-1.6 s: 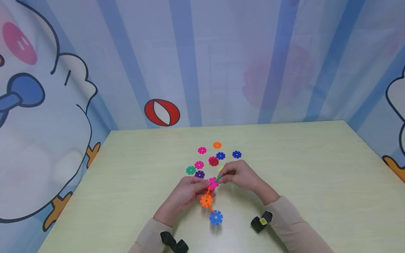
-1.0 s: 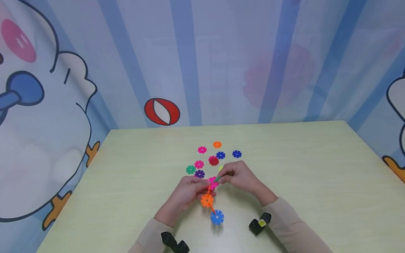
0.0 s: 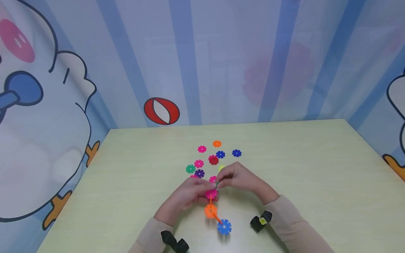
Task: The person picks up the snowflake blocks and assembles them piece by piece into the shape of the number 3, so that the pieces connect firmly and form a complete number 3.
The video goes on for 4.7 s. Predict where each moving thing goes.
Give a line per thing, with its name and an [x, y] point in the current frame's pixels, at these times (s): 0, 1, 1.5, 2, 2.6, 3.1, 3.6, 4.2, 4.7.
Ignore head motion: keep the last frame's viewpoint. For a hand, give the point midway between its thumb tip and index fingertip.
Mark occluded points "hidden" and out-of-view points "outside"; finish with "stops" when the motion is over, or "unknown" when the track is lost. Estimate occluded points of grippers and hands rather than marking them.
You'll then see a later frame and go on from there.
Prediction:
chain of interlocked snowflake blocks: [211, 211] [203, 208] [204, 208] [204, 208] [204, 209] [202, 210] [203, 211] [205, 215] [206, 214]
dark green snowflake block: [216, 186] [207, 182] [207, 182] [207, 182] [209, 183] [210, 185] [211, 186] [211, 190] [212, 191]
left hand: [216, 182] [207, 179] [207, 179] [207, 179] [209, 179] [209, 180] [210, 181] [212, 183] [214, 183]
right hand: [214, 181] [211, 176] [212, 178] [218, 172] [214, 170] [213, 172] stops

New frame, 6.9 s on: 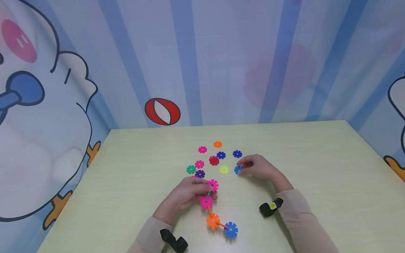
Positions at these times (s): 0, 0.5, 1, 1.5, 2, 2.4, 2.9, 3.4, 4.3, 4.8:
chain of interlocked snowflake blocks: [213, 221] [213, 221] [214, 218] [214, 217] [214, 218] [217, 220] [216, 222] [216, 222] [222, 231] [223, 230]
dark green snowflake block: [209, 194] [209, 194] [208, 192] [208, 191] [208, 192] [210, 194] [210, 195] [210, 196] [209, 206] [209, 206]
pink snowflake block: [213, 186] [213, 186] [212, 184] [211, 183] [211, 184] [213, 186] [213, 187] [213, 188] [211, 197] [210, 197]
light blue snowflake block: [238, 169] [239, 170] [227, 173] [221, 176] [221, 178] [219, 180] [219, 183] [218, 184] [217, 188] [216, 188]
right hand: [235, 165] [235, 167] [224, 168] [219, 174] [218, 175] [218, 177] [219, 180] [218, 181] [214, 184] [222, 167]

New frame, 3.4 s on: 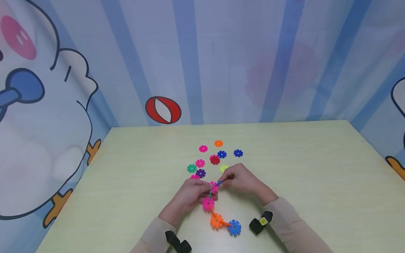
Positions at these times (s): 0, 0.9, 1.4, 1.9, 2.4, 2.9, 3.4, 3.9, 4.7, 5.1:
chain of interlocked snowflake blocks: [216, 221] [223, 230] [223, 230] [223, 229] [223, 229] [222, 229] [222, 228] [217, 230] stops
dark green snowflake block: [211, 195] [210, 206] stops
pink snowflake block: [213, 188] [211, 197] stops
yellow snowflake block: [223, 169] [223, 169] [223, 169] [225, 169] [228, 171] [226, 183] [222, 185] stops
right hand: [218, 180] [215, 184] [223, 166] [221, 165] [223, 168] [224, 177] [220, 178] stops

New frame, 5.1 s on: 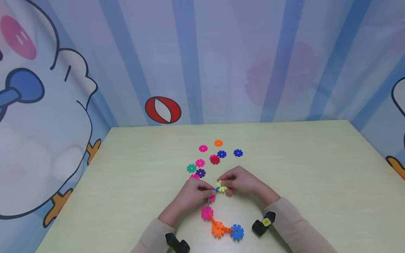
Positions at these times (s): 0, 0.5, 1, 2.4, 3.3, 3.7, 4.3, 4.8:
dark green snowflake block: [208, 204] [205, 213] [196, 219] [197, 218] [199, 219] stops
pink snowflake block: [211, 198] [203, 204] [193, 210] [193, 209] [195, 210] [195, 211] [195, 212] [195, 214]
light blue snowflake block: [216, 190] hidden hidden [196, 201] [198, 201] [197, 201] [197, 202] [196, 204]
yellow snowflake block: [221, 187] [211, 190] [199, 193] [201, 194] [203, 194] [202, 194] stops
light green snowflake block: hidden hidden [201, 184] [208, 188] [208, 189] [207, 189] stops
left hand: [215, 187] [210, 185] [199, 189] stops
right hand: [218, 179] [210, 182] [203, 178] [208, 184] [207, 187] [206, 187] [205, 187] [203, 189]

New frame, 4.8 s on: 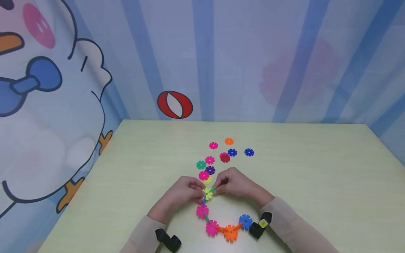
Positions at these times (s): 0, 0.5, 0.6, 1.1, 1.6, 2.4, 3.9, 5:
chain of interlocked snowflake blocks: [231, 233] [236, 229] [236, 226] [241, 213] [238, 221] [232, 229] [232, 230] [229, 236]
dark green snowflake block: [207, 219] [210, 226] [211, 225] [217, 219] [213, 223] [206, 226] [206, 226] [203, 227]
pink snowflake block: [202, 212] [203, 219] [203, 219] [209, 217] [204, 219] [199, 220] stops
light blue snowflake block: [204, 202] [201, 210] [202, 209] [204, 208] [202, 209] [198, 210] stops
yellow snowflake block: [208, 193] [201, 201] stops
light green snowflake block: [213, 189] [208, 192] [208, 192] [205, 192] [204, 193] stops
pink snowflake block: [204, 176] [204, 176] [204, 176] [204, 176] [204, 176] [207, 175] [211, 189] [213, 191]
right hand: [212, 187] [206, 187] [207, 183] [205, 171] [208, 170] [205, 173] [208, 181] [210, 183]

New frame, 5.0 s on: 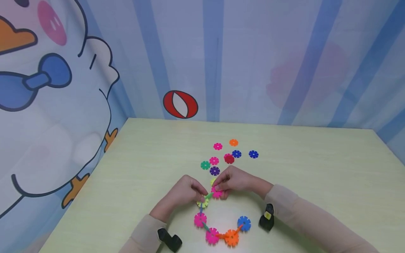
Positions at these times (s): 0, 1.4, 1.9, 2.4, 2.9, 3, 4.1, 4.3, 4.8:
right hand: [214, 184] [208, 182] [211, 176] [215, 176] [218, 178] [217, 179] [216, 183] stops

